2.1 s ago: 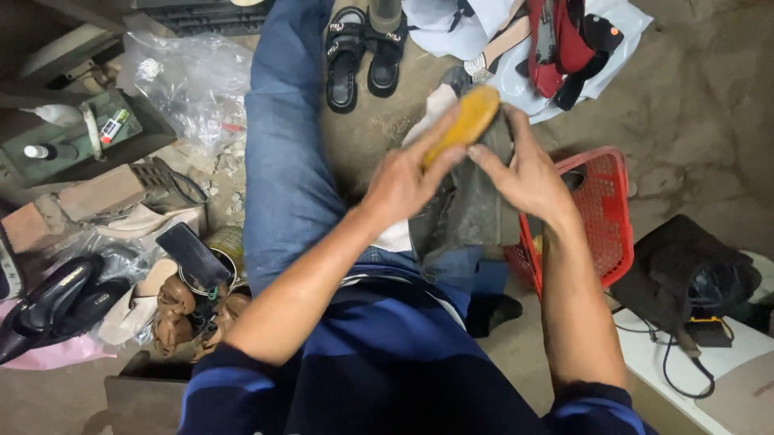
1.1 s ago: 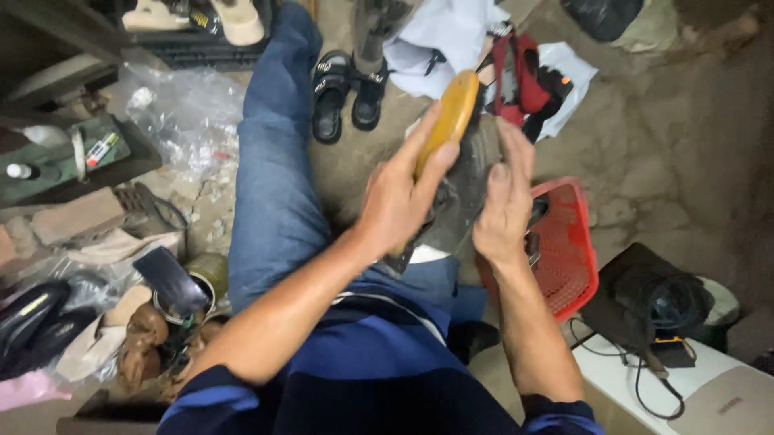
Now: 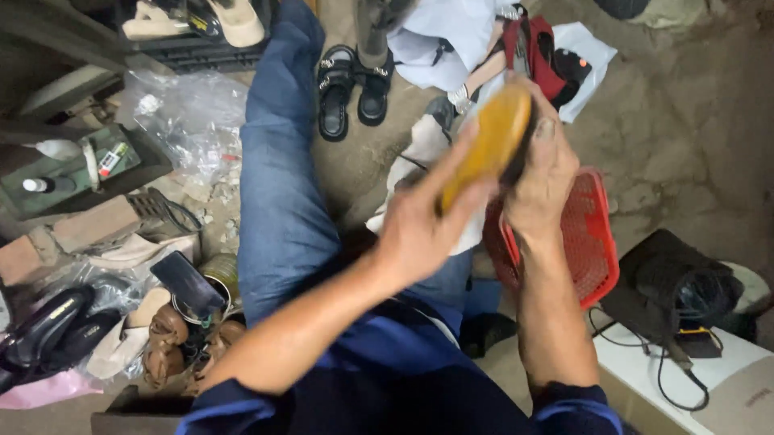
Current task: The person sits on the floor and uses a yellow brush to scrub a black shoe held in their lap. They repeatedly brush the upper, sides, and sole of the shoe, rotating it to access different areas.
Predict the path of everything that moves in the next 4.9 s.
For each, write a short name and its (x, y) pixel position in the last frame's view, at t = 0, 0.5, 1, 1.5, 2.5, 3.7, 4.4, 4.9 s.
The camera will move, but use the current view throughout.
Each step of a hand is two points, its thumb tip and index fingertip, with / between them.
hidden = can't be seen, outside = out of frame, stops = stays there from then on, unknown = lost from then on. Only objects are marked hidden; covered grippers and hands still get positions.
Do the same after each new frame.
yellow shoe brush: (489, 145) (503, 172) (511, 163) (530, 168) (470, 176) (441, 111) (431, 152) (446, 157)
black lace-up boot: (522, 151) (546, 171) (551, 172) (558, 174) (528, 214) (464, 143) (485, 160) (483, 162)
left hand: (482, 193)/(469, 128) (500, 188)/(498, 132) (513, 190)/(517, 130) (524, 210)/(531, 151) (512, 220)/(501, 198) (444, 142)/(437, 97) (457, 194)/(438, 183) (457, 173)/(442, 167)
right hand: (549, 129)/(521, 84) (618, 163)/(561, 123) (614, 164)/(564, 118) (632, 150)/(575, 115) (616, 210)/(578, 186) (513, 189)/(512, 144) (524, 199)/(515, 193) (505, 205)/(520, 175)

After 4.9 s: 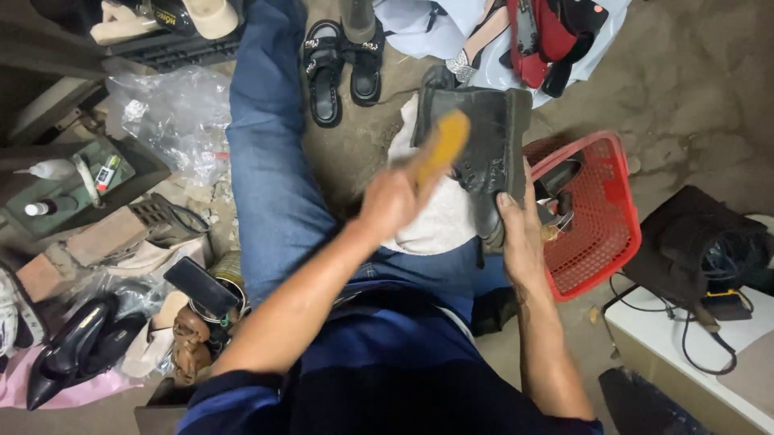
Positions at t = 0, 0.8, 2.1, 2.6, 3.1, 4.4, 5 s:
yellow shoe brush: (440, 147) (451, 136) (421, 134) (426, 162) (408, 127) (440, 138) (400, 133)
black lace-up boot: (481, 147) (472, 162) (469, 151) (472, 149) (453, 174) (444, 180) (442, 177)
left hand: (452, 166)/(437, 157) (459, 157)/(448, 126) (433, 160)/(418, 129) (439, 185)/(427, 146) (418, 144)/(405, 117) (457, 159)/(446, 124) (413, 148)/(400, 120)
right hand: (507, 195)/(524, 158) (486, 214)/(513, 165) (505, 184)/(506, 152) (522, 179)/(515, 156) (472, 125)/(495, 91) (465, 131)/(499, 93) (456, 137)/(489, 95)

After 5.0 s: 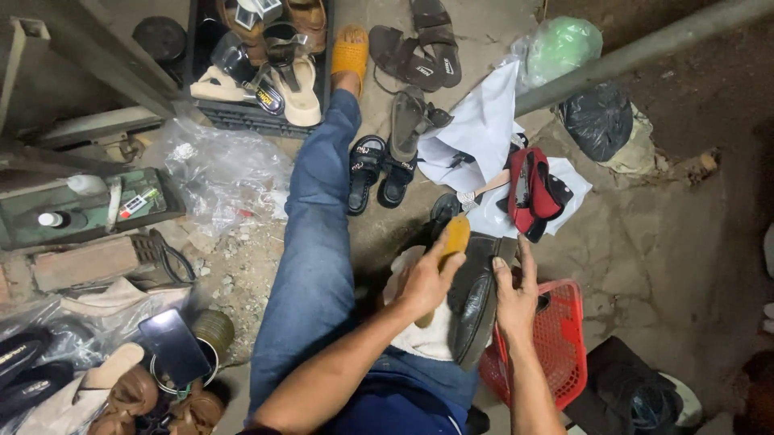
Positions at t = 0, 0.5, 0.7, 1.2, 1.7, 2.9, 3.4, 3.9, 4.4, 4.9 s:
yellow shoe brush: (452, 244) (464, 283) (452, 256) (456, 300) (435, 257) (515, 271) (452, 257) (420, 200) (451, 264) (480, 290)
black lace-up boot: (476, 288) (471, 294) (471, 298) (469, 286) (462, 285) (500, 280) (511, 296) (538, 257) (504, 283) (506, 275)
left hand: (466, 260)/(449, 232) (467, 298)/(464, 268) (456, 266)/(450, 253) (456, 314)/(457, 284) (442, 272)/(431, 250) (509, 303)/(503, 255) (461, 278)/(454, 241) (424, 224)/(406, 184) (452, 294)/(444, 268) (474, 314)/(476, 277)
right hand: (497, 259)/(525, 234) (504, 264)/(524, 245) (497, 269)/(522, 248) (503, 256)/(525, 242) (489, 255)/(515, 235) (509, 304)/(551, 247) (525, 325)/(566, 276) (554, 325)/(581, 283) (501, 331)/(498, 316) (531, 302)/(551, 284)

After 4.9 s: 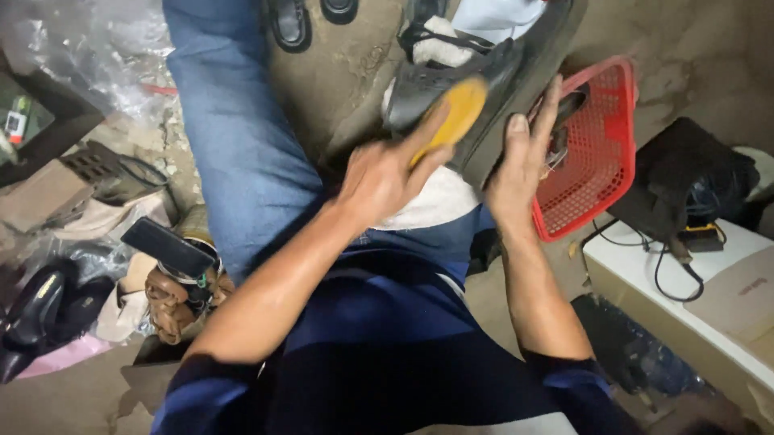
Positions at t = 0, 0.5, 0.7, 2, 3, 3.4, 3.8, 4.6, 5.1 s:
yellow shoe brush: (449, 121) (449, 116) (441, 130) (451, 32) (478, 152) (454, 82) (487, 77) (493, 74) (430, 90)
black lace-up boot: (486, 87) (466, 79) (469, 84) (464, 107) (447, 95) (453, 157) (530, 153) (563, 120) (545, 101)
left hand: (445, 156)/(443, 102) (449, 155)/(441, 102) (445, 163)/(438, 110) (457, 56)/(445, 10) (475, 194)/(477, 136) (446, 121)/(429, 118) (482, 125)/(480, 97) (474, 116)/(485, 62) (439, 129)/(403, 70)
right hand: (522, 120)/(560, 80) (507, 99)/(532, 59) (492, 110)/(535, 63) (471, 131)/(502, 70) (471, 155)/(513, 94) (492, 195)/(520, 135) (575, 189)/(579, 141) (572, 147)/(537, 113) (617, 113)/(595, 79)

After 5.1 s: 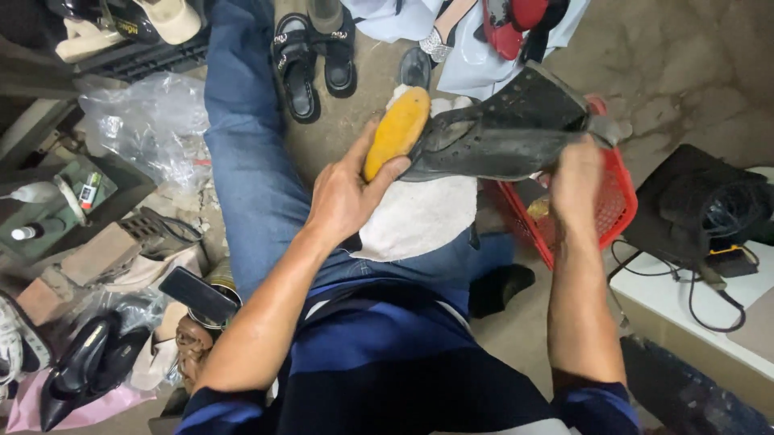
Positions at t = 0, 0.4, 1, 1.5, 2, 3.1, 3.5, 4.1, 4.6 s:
yellow shoe brush: (397, 133) (389, 123) (344, 104) (375, 133) (386, 160) (344, 120) (355, 111) (381, 129) (345, 110)
black lace-up boot: (508, 135) (492, 142) (466, 158) (482, 182) (471, 194) (356, 77) (335, 94) (339, 93) (361, 100)
left hand: (406, 162)/(375, 120) (404, 159)/(376, 126) (382, 137)/(353, 132) (407, 176)/(365, 144) (404, 195)/(365, 164) (347, 150)/(343, 137) (365, 136)/(363, 128) (381, 158)/(373, 126) (357, 134)/(338, 94)
right hand: (568, 137)/(548, 113) (536, 157)/(549, 129) (530, 189)/(526, 186) (526, 211)/(548, 184) (528, 206)/(535, 202) (414, 72)/(379, 69) (398, 81)/(357, 83) (409, 81)/(370, 71) (446, 88)/(391, 73)

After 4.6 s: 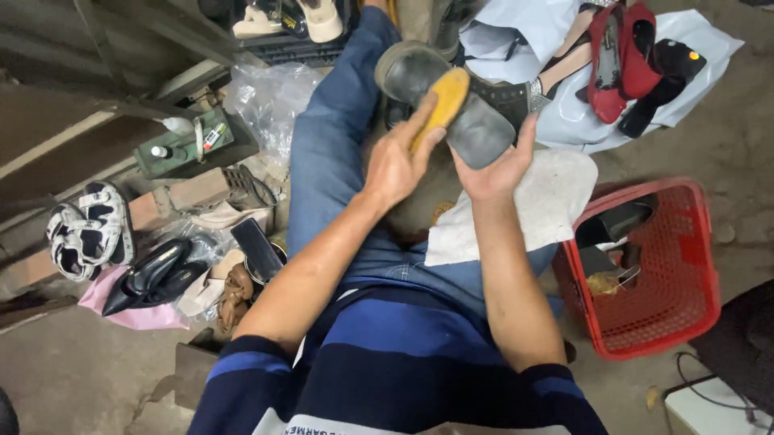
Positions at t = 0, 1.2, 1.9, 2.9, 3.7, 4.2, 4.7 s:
yellow shoe brush: (439, 109) (433, 106) (441, 137) (498, 97) (506, 203) (476, 122) (486, 136)
black lace-up boot: (455, 106) (444, 105) (435, 101) (537, 119) (557, 193) (544, 176) (538, 143)
left hand: (443, 132)/(437, 94) (424, 130)/(429, 99) (436, 162)/(438, 127) (514, 138)/(499, 89) (491, 221)/(504, 196) (475, 168)/(482, 139) (474, 184)/(485, 170)
right hand: (537, 113)/(490, 89) (516, 101)/(462, 83) (502, 103)/(452, 93) (559, 100)/(516, 90) (593, 186)/(577, 182) (561, 153)/(542, 152) (603, 113)/(531, 119)

